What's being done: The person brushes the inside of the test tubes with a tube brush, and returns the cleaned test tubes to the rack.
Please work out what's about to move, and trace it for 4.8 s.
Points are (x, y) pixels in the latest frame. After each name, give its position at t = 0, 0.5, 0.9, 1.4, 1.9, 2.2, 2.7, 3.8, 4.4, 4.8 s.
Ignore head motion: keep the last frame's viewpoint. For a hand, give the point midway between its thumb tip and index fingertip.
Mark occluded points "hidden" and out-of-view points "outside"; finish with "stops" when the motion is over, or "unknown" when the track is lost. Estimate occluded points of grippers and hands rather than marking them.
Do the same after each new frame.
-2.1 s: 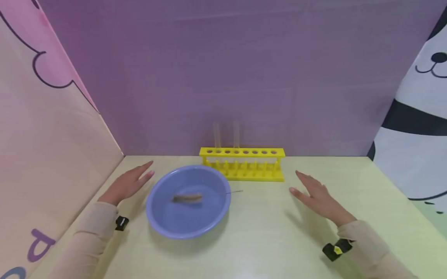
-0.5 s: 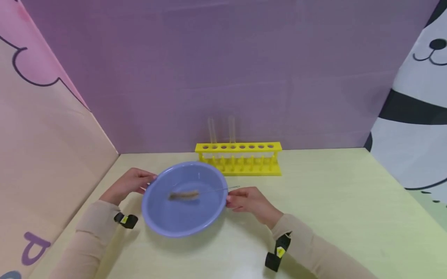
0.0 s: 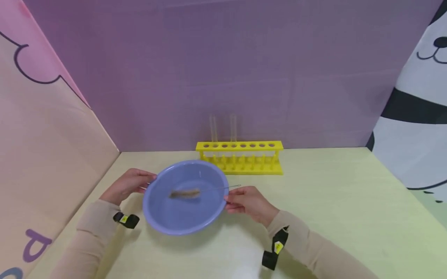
blue plastic basin: (186, 198) (192, 199) (202, 198) (214, 198) (224, 198) (230, 197) (240, 195) (250, 194) stops
wire tube brush with brown bristles: (196, 193) (201, 193) (210, 193) (221, 193) (230, 192) (235, 192) (243, 190) (252, 189) stops
left hand: (159, 178) (163, 181) (171, 181) (182, 183) (190, 182) (195, 183) (203, 182) (212, 182) (209, 179) (203, 170)
right hand: (225, 197) (232, 197) (242, 196) (254, 195) (265, 194) (271, 193) (280, 190) (289, 189) (294, 182) (296, 179)

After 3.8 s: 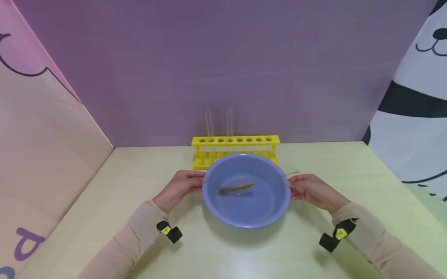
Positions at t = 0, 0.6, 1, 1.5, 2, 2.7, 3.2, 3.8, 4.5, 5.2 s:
clear glass test tube: (210, 133) (210, 133) (210, 133) (210, 133) (210, 133) (211, 132) (210, 132) (208, 126) (205, 115) (193, 111)
left hand: (208, 179) (205, 176) (199, 166) (197, 152) (199, 137) (210, 132) (213, 134) (212, 130) (208, 117) (196, 110)
right hand: (287, 185) (291, 177) (293, 175) (290, 175) (294, 179) stops

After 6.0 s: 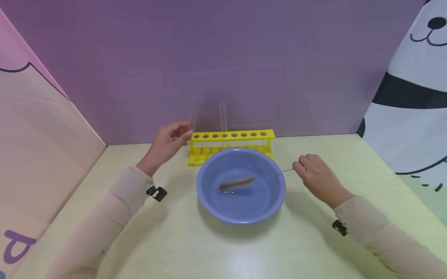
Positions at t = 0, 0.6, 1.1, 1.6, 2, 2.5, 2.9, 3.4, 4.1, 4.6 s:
wire tube brush with brown bristles: (250, 181) (259, 166) (266, 160) (268, 160) (268, 160) (267, 159) (267, 160) (268, 160) (266, 163) (263, 163)
clear glass test tube: (193, 122) (200, 145) (202, 162) (205, 166) stops
left hand: (195, 130) (196, 155) (195, 167) (198, 171) stops
right hand: (302, 168) (313, 157) (319, 156) (322, 155) (322, 153) (322, 153) (322, 153) (323, 154) (320, 157) (314, 158)

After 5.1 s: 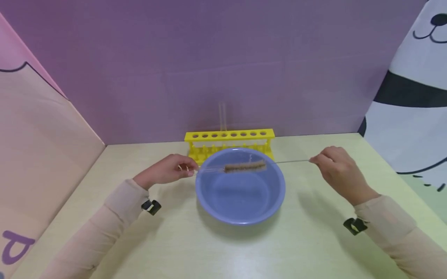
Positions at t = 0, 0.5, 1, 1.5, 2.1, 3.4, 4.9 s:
wire tube brush with brown bristles: (261, 165) (261, 164) (259, 164) (258, 164) (252, 165) (245, 167) (238, 169)
right hand: (314, 161) (313, 162) (312, 162) (308, 163) (302, 168) (292, 170) (286, 170)

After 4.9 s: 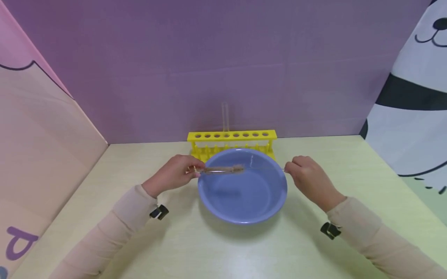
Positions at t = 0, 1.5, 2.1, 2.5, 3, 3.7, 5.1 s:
wire tube brush with brown bristles: (240, 169) (233, 171) (228, 171) (225, 172) (222, 172) (219, 173) (213, 171)
clear glass test tube: (212, 170) (215, 172) (217, 172) (218, 173) stops
left hand: (204, 172) (209, 174) (213, 174) (214, 175) stops
right hand: (287, 171) (280, 172) (274, 173) (272, 174) (270, 173) (265, 176) (254, 176)

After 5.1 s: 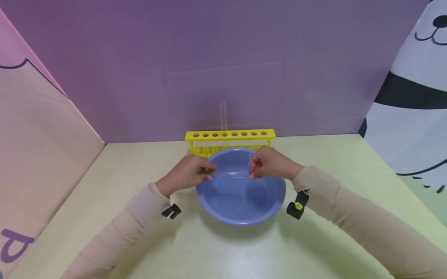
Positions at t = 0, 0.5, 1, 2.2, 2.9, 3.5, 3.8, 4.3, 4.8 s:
wire tube brush with brown bristles: (212, 171) (211, 172) (211, 172) (215, 170) (221, 170) (228, 170) (230, 170) (232, 170) (235, 169)
right hand: (253, 176) (251, 177) (252, 175) (261, 166) (269, 168) (276, 168) (278, 168) (280, 169) (282, 172)

